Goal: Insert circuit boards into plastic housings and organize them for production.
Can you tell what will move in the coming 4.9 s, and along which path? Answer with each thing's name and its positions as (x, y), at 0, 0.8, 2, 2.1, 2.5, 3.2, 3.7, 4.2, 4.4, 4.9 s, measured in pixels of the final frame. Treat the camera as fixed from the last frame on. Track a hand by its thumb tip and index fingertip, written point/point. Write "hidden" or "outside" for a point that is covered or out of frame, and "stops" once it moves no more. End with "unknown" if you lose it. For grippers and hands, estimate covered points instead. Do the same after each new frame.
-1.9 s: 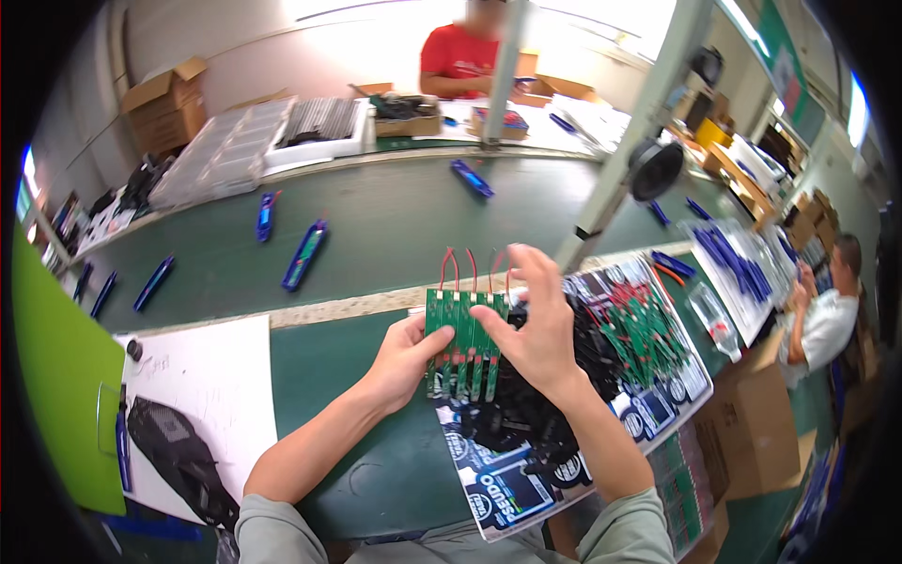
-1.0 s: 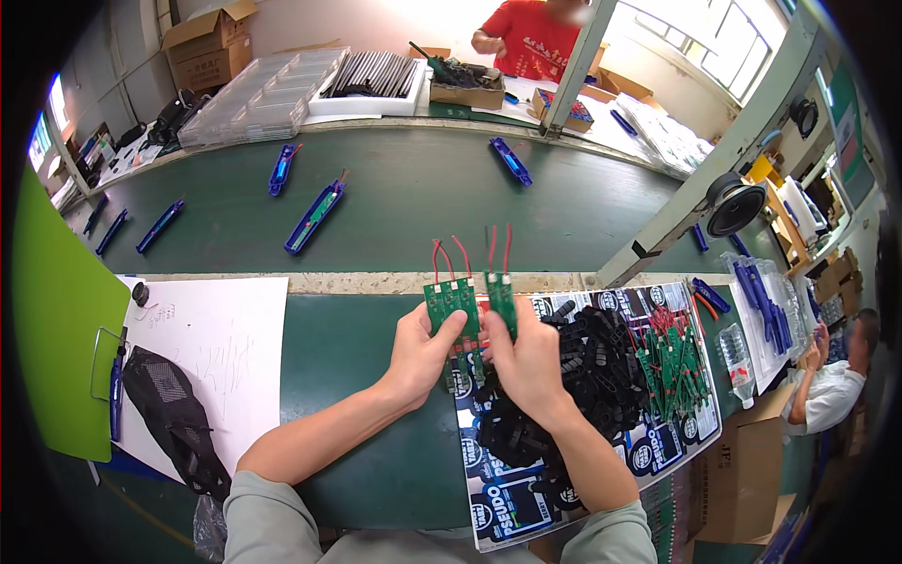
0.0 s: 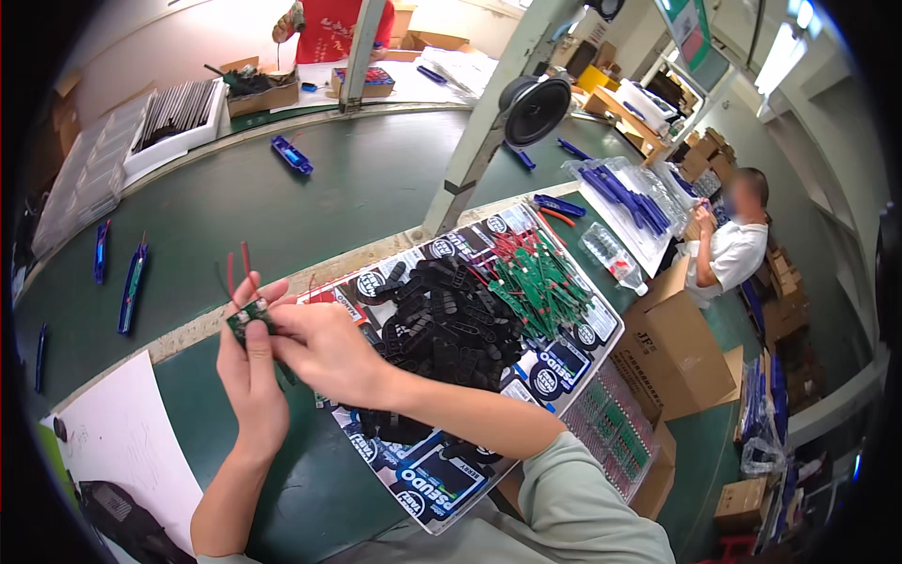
green circuit board panel with red wires: (325, 380) (325, 380) (334, 331) (330, 325) (298, 337) (277, 329) (262, 324) (279, 318) (276, 323) (257, 315)
green two-strip circuit board piece: (257, 330) (300, 334) hidden hidden hidden hidden hidden hidden hidden hidden
left hand: (250, 319)/(255, 276) (285, 336)/(287, 280) (313, 334)/(302, 329) (307, 328)/(300, 323) (290, 308)/(300, 281) (268, 304)/(273, 285) (250, 296)/(257, 285) (261, 291)/(278, 274) (261, 296)/(269, 274) (246, 296)/(253, 278)
right hand: (271, 339)/(260, 326) (307, 363)/(293, 312) (338, 310)/(351, 307) (334, 305)/(344, 303) (304, 323)/(304, 314) (291, 325)/(282, 316) (274, 316)/(278, 313) (273, 321)/(267, 322) (273, 315)/(279, 319) (260, 318)/(271, 317)

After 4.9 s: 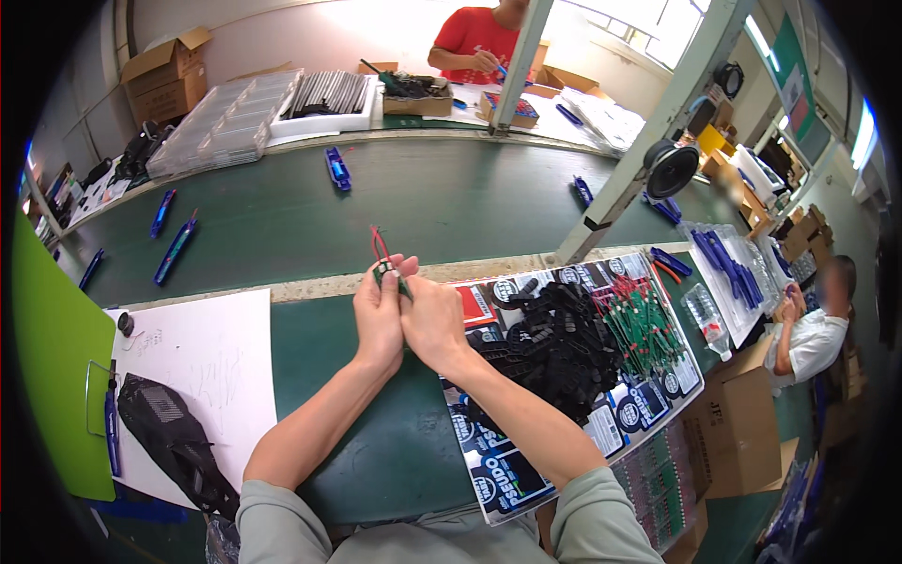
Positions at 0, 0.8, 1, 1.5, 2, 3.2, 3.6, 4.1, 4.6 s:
green circuit board panel with red wires: (395, 289) (648, 285) (647, 315) hidden hidden hidden hidden hidden hidden
green circuit board panel with red wires: hidden hidden hidden (629, 545) (629, 545) (633, 540) (671, 518) (620, 395) (463, 317)
green two-strip circuit board piece: hidden hidden hidden hidden hidden hidden hidden (586, 383) (431, 322)
left hand: (391, 269)/(400, 257) (449, 315)/(461, 307) (456, 327)/(466, 323) (422, 311)/(430, 307) (403, 297)/(412, 290) (407, 301)/(416, 295) (421, 310)/(427, 303) (479, 336)/(499, 322) (447, 295)/(455, 287)
right hand: (398, 292)/(407, 295) (637, 284)/(649, 282) (647, 315)/(659, 309) (694, 431)/(696, 432) (620, 543)/(622, 549) (626, 537)/(638, 533) (679, 523)/(687, 523) (625, 377)/(634, 356) (463, 313)/(462, 293)

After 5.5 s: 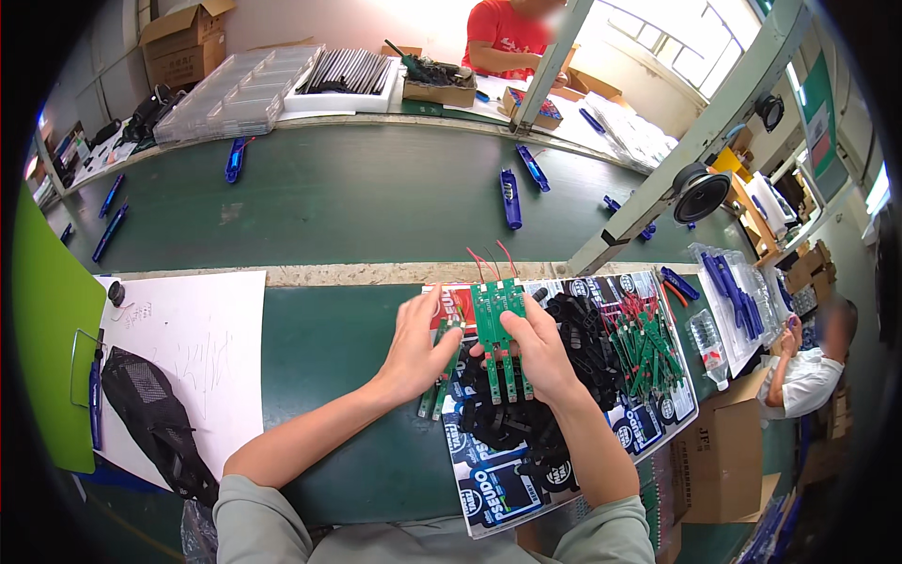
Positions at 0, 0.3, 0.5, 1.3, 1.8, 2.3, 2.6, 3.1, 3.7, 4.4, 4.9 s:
green circuit board panel with red wires: (500, 327) (462, 328) (448, 315) (431, 302) (403, 282) (514, 279) (675, 316) hidden hidden hidden hidden
green two-strip circuit board piece: (443, 364) (431, 382) (431, 382) (431, 382) (431, 382) (431, 382) (440, 366) (441, 351) (450, 313) (430, 305) (557, 316)
left hand: (453, 324)/(443, 288) (464, 309)/(477, 302) (454, 294)/(466, 275) (422, 265)/(444, 256) (397, 258)/(412, 243) (429, 291)/(438, 276) (446, 326)/(431, 306) (453, 337)/(452, 310) (447, 295)/(467, 278) (427, 297)/(437, 267) (465, 333)/(470, 282)
right hand: (503, 311)/(485, 303) (468, 326)/(451, 313) (449, 321)/(432, 309) (425, 295)/(423, 285) (407, 289)/(420, 284) (508, 287)/(507, 277) (668, 312)/(675, 310) (628, 315)/(632, 300) (441, 323)/(438, 321) (432, 315)/(429, 316) (552, 334)/(558, 305)

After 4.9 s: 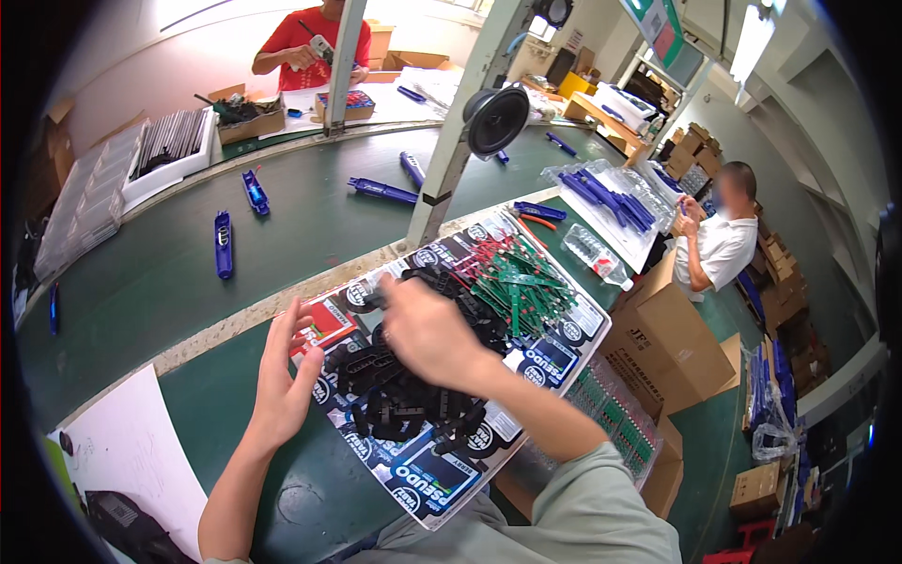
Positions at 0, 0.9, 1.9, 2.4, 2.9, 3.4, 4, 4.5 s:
blue plastic housing: (224, 244) (202, 245) (284, 326) (287, 330) (275, 333) (312, 332) (309, 340) (306, 337)
black plastic button insert: hidden (437, 273) (343, 313) (327, 322) (307, 321) (327, 329) (309, 337) (319, 336)
narrow green circuit board with wires: hidden hidden hidden hidden hidden hidden (520, 268) (495, 243)
left hand: (312, 349)/(299, 301) (204, 256)/(187, 254) (305, 343)/(308, 331) (316, 351)/(318, 327) (316, 347)/(320, 333) (314, 354)/(316, 344) (308, 351)/(315, 347) (317, 353)/(323, 340)
right hand: (395, 315)/(391, 286) (440, 287)/(439, 269) (337, 323)/(341, 308) (327, 327)/(329, 313) (313, 326)/(317, 311) (330, 331)/(336, 303) (525, 266)/(526, 254) (526, 242)/(524, 218)

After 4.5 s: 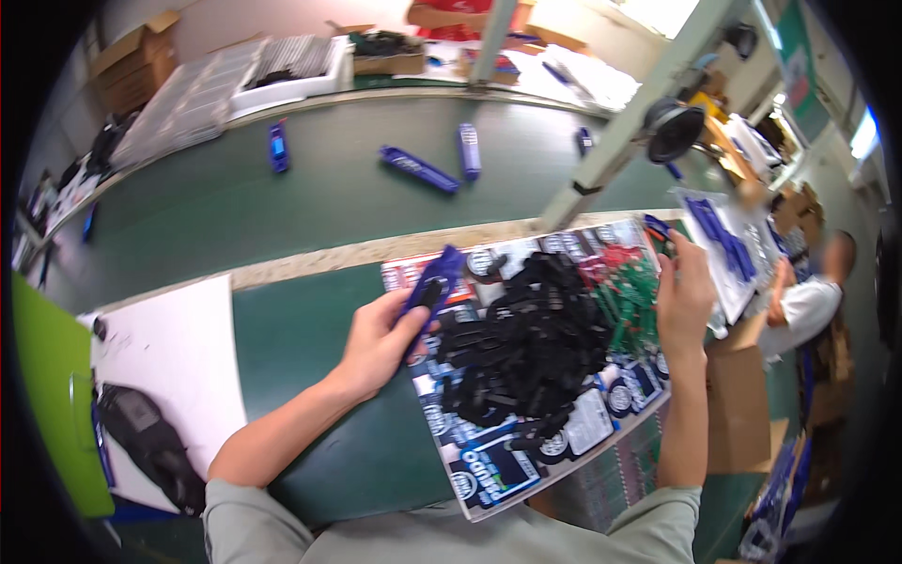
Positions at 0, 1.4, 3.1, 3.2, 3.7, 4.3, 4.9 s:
blue plastic housing: (428, 296) (390, 300) (215, 199) stops
blue plastic housing: (420, 169) (420, 169) (333, 172) (338, 195) (445, 285) (454, 296) (440, 300)
black plastic button insert: hidden hidden (465, 291) (475, 284) (481, 274) (462, 289) (439, 299)
narrow green circuit board with wires: (662, 259) (389, 292) (219, 193) stops
left hand: (423, 311)/(433, 298) (426, 314)/(436, 282) (329, 167)/(323, 159) (340, 189)/(348, 192) (432, 311)/(440, 280) (437, 316)/(441, 296) (428, 313)/(435, 303)
right hand: (664, 260)/(669, 236) (440, 290)/(477, 229) (460, 306)/(469, 294) (483, 292)/(484, 276) (480, 287)/(483, 269) (462, 291)/(498, 252) (630, 276)/(637, 266)

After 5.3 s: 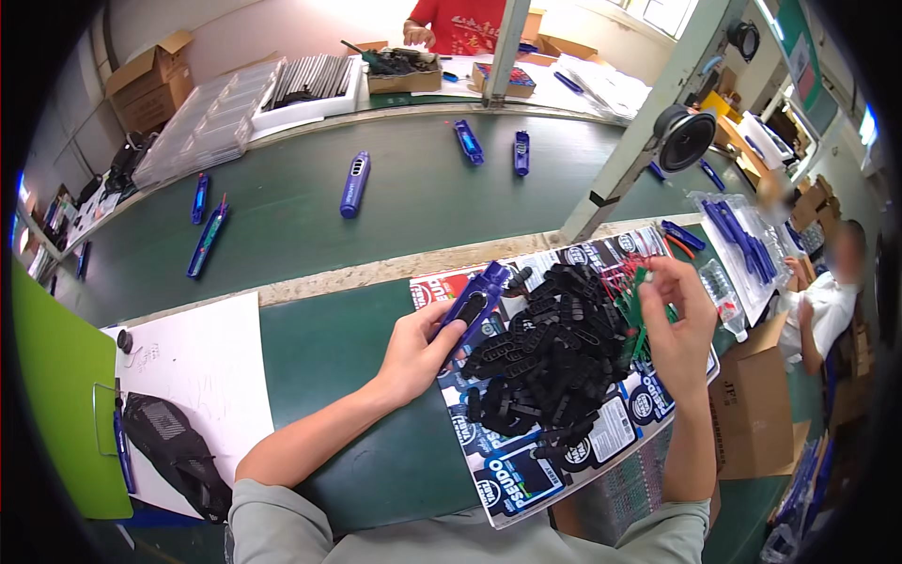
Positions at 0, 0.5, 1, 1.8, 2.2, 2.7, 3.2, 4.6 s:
blue plastic housing: (471, 310) (428, 310) (432, 313) (415, 248) (374, 182) (330, 205) stops
blue plastic housing: (355, 185) (355, 185) (355, 185) (355, 185) (355, 185) (291, 182) (255, 208) (539, 309)
black plastic button insert: hidden hidden hidden hidden (501, 306) (460, 366) (473, 340) (482, 306)
narrow green circuit board with wires: (641, 307) (462, 316) (455, 324) (416, 238) (375, 179) (335, 199) stops
left hand: (462, 326)/(469, 308) (444, 300)/(464, 285) (446, 304)/(468, 287) (426, 263)/(433, 240) (358, 198)/(361, 186) (279, 204)/(264, 192) (265, 204)/(266, 211) (470, 318)/(471, 309)
right hand: (643, 290)/(648, 265) (494, 303)/(499, 275) (487, 311)/(489, 286) (498, 300)/(517, 265) (508, 315)/(510, 300) (475, 373)/(463, 361) (481, 347)/(475, 330) (571, 292)/(580, 275)

